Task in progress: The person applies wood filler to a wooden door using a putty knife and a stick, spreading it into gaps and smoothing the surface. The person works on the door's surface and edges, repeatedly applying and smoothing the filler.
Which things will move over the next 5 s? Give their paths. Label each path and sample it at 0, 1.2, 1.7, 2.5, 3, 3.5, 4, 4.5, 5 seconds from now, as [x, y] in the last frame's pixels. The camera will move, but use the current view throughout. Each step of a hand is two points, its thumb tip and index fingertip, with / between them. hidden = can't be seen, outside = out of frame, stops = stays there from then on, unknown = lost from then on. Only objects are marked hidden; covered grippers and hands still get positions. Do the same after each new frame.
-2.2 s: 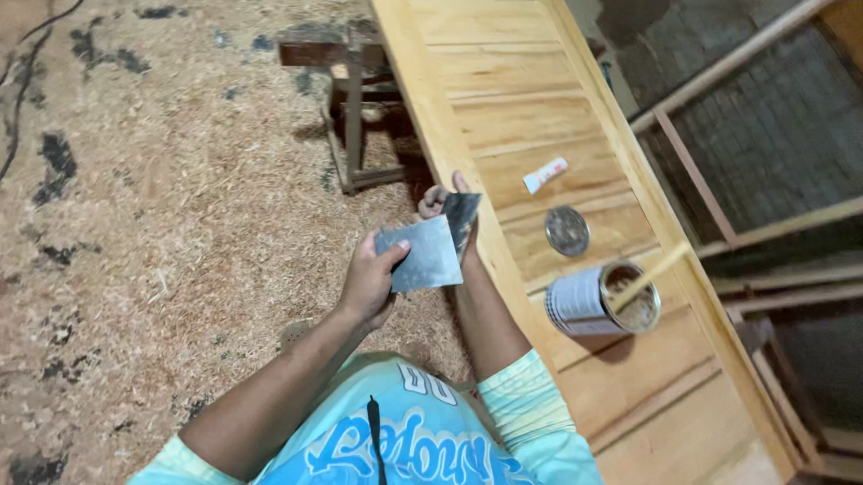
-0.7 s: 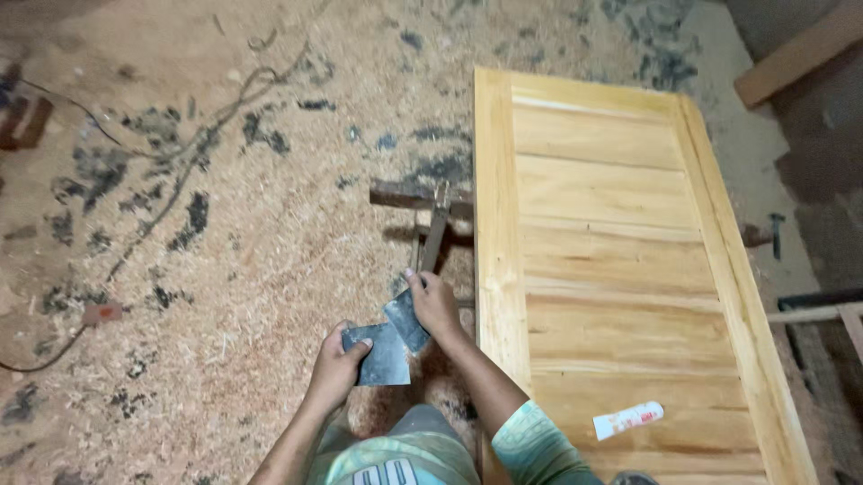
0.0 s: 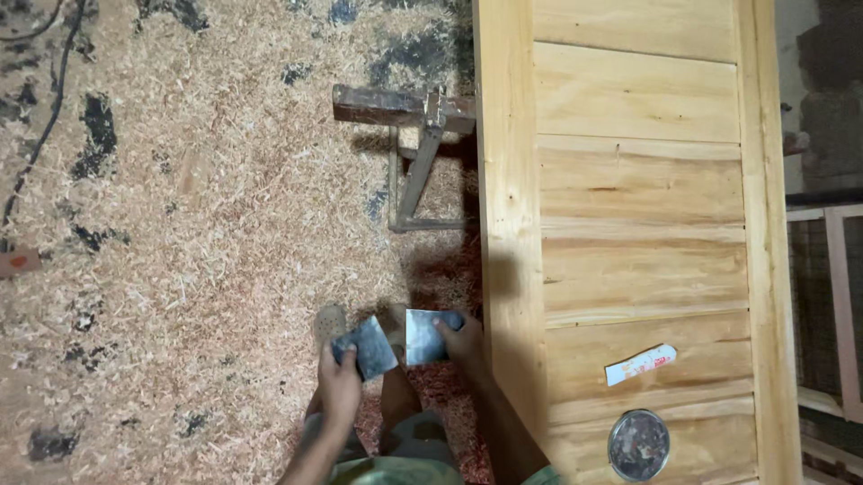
square metal scraper blade: [365, 349] [345, 387] [360, 376] [361, 298] [361, 324] [315, 310] [353, 316] [337, 346] [345, 321]
square metal scraper blade: [433, 335] [353, 377] [414, 368] [429, 351] [407, 333] [360, 301] [394, 331] [368, 345] [376, 325]
left hand: [350, 344]/[348, 334] [330, 370]/[339, 371] [359, 376]/[349, 360] [345, 296]/[361, 287] [346, 310]/[365, 309] [292, 291]/[316, 279] [333, 299]/[351, 292] [307, 328]/[319, 319] [326, 316]/[339, 307]
right hand: [439, 316]/[445, 314] [384, 397]/[380, 380] [423, 359]/[424, 354] [435, 332]/[443, 324] [393, 326]/[391, 314] [402, 368]/[403, 341] [411, 322]/[377, 307] [381, 330]/[366, 328] [396, 298]/[379, 306]

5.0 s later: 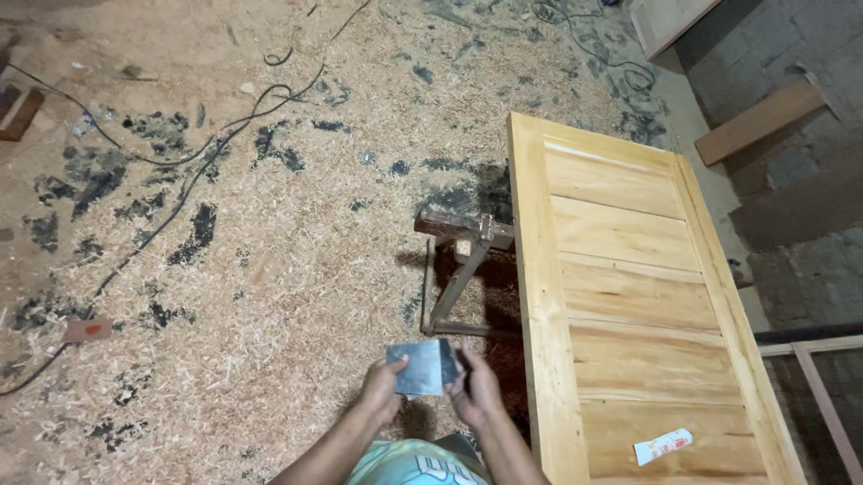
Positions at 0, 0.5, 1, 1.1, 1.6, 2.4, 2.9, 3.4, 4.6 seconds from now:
square metal scraper blade: [415, 368] [423, 358] [428, 366] [454, 381] [545, 480] outside outside outside outside
square metal scraper blade: [448, 361] [457, 353] [457, 374] [485, 396] outside outside outside outside outside
left hand: [404, 361]/[410, 358] [412, 352]/[418, 348] [422, 355]/[430, 353] [449, 370]/[456, 371] [548, 462]/[553, 468] outside outside outside [624, 480]/[627, 480]
right hand: [465, 340]/[450, 349] [479, 343]/[454, 350] [477, 424]/[480, 417] [496, 427]/[496, 424] outside outside outside outside outside

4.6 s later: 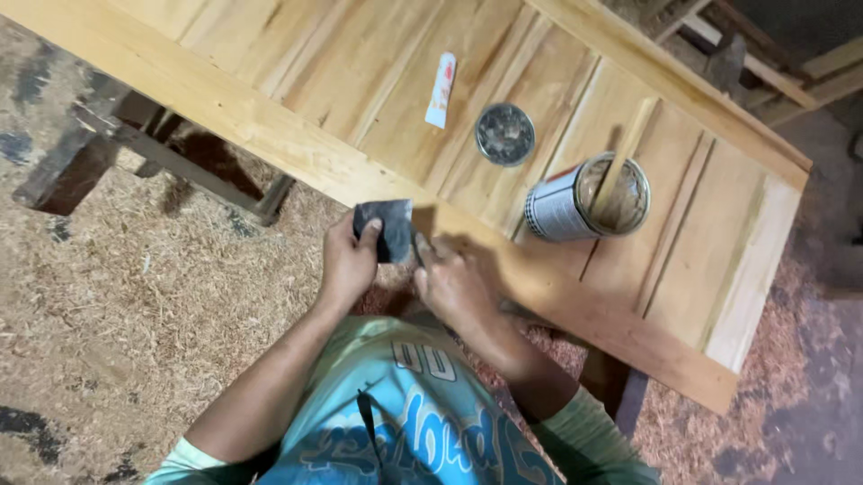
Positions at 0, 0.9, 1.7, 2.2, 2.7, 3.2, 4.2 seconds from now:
square metal scraper blade: [383, 230] [348, 236] [347, 233] [352, 237] [372, 240] [378, 259] [370, 209]
square metal scraper blade: [417, 252] [386, 244] [382, 238] [388, 236] [421, 245] [434, 262] [427, 242]
left hand: [376, 217]/[382, 208] [338, 236]/[347, 229] [339, 236]/[345, 229] [340, 239]/[347, 231] [363, 230]/[368, 225] [376, 247]/[382, 234] [362, 199]/[370, 198]
right hand: [418, 272]/[420, 236] [400, 270]/[387, 242] [393, 272]/[386, 242] [394, 269]/[390, 238] [424, 261]/[422, 244] [442, 259]/[433, 245] [423, 233]/[426, 222]

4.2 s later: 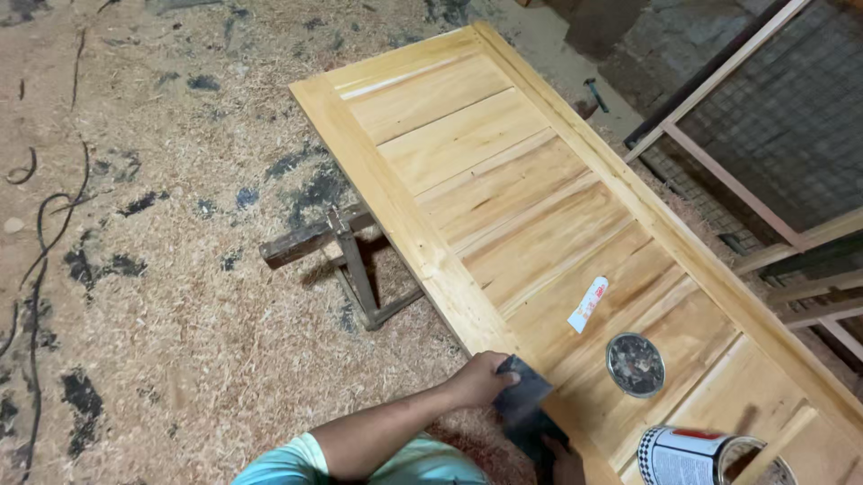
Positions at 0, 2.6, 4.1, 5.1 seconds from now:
square metal scraper blade: [520, 389] [587, 400] [686, 406] [771, 457]
square metal scraper blade: [537, 435] hidden [629, 395] [629, 395]
wooden stirring stick: [771, 450] hidden outside outside
left hand: [518, 379]/[522, 379] [601, 394]/[593, 397] [679, 396]/[682, 400] [753, 435]/[769, 438]
right hand: [537, 425]/[540, 414] [754, 426]/[768, 431] outside outside

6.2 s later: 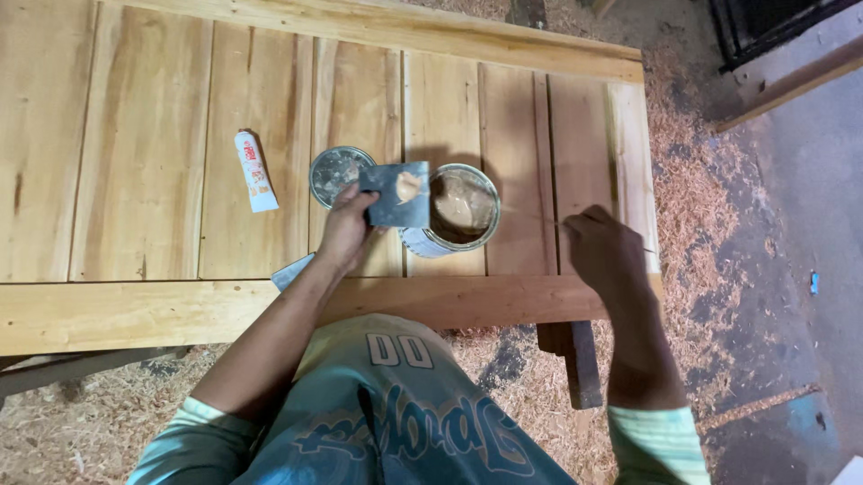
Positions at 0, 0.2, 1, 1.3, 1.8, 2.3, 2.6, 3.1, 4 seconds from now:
square metal scraper blade: [395, 195] [391, 215] [375, 214] [415, 199] [465, 185] [448, 178] [446, 187] [439, 192] [235, 267]
wooden stirring stick: [519, 213] [493, 217] [516, 221] [543, 214] [529, 200] [538, 201] [554, 191] [541, 213] [483, 222]
left hand: [375, 195]/[386, 184] [369, 210]/[383, 201] [358, 212]/[370, 210] [399, 194]/[409, 193] [433, 179]/[448, 175] [417, 171]/[431, 168] [416, 181]/[429, 177] [409, 186]/[424, 182] [215, 278]/[211, 255]
right hand: [565, 227]/[567, 229] [517, 221]/[521, 229] [558, 236]/[557, 232] [595, 246]/[592, 240] [587, 238]/[585, 222] [596, 235]/[592, 222] [634, 223]/[628, 214] [601, 246]/[596, 238] [372, 255]/[375, 248]

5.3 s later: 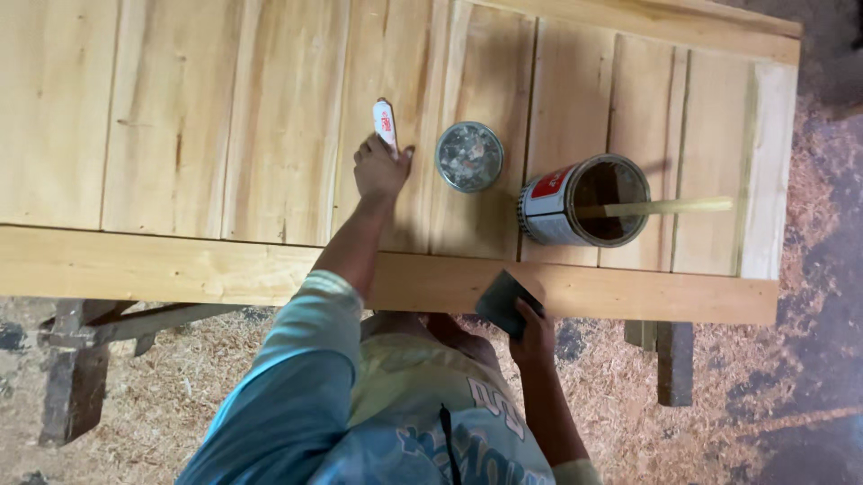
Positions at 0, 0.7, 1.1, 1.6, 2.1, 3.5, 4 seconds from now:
square metal scraper blade: [508, 303] [509, 361] [494, 368] [482, 366] [472, 358] [476, 347] [471, 347]
white and red hardener tube: [386, 128] [503, 294] [513, 300] [506, 298] [511, 278] stops
left hand: [405, 154]/[377, 136] [494, 313]/[505, 277] [491, 302]/[517, 285] [514, 274]/[523, 260] [522, 275]/[529, 257] stops
right hand: [519, 301]/[516, 291] [518, 353]/[514, 347] [503, 368]/[499, 355] [491, 363]/[488, 356] [485, 353]/[479, 350] [490, 342]/[488, 340] [486, 340]/[485, 338]

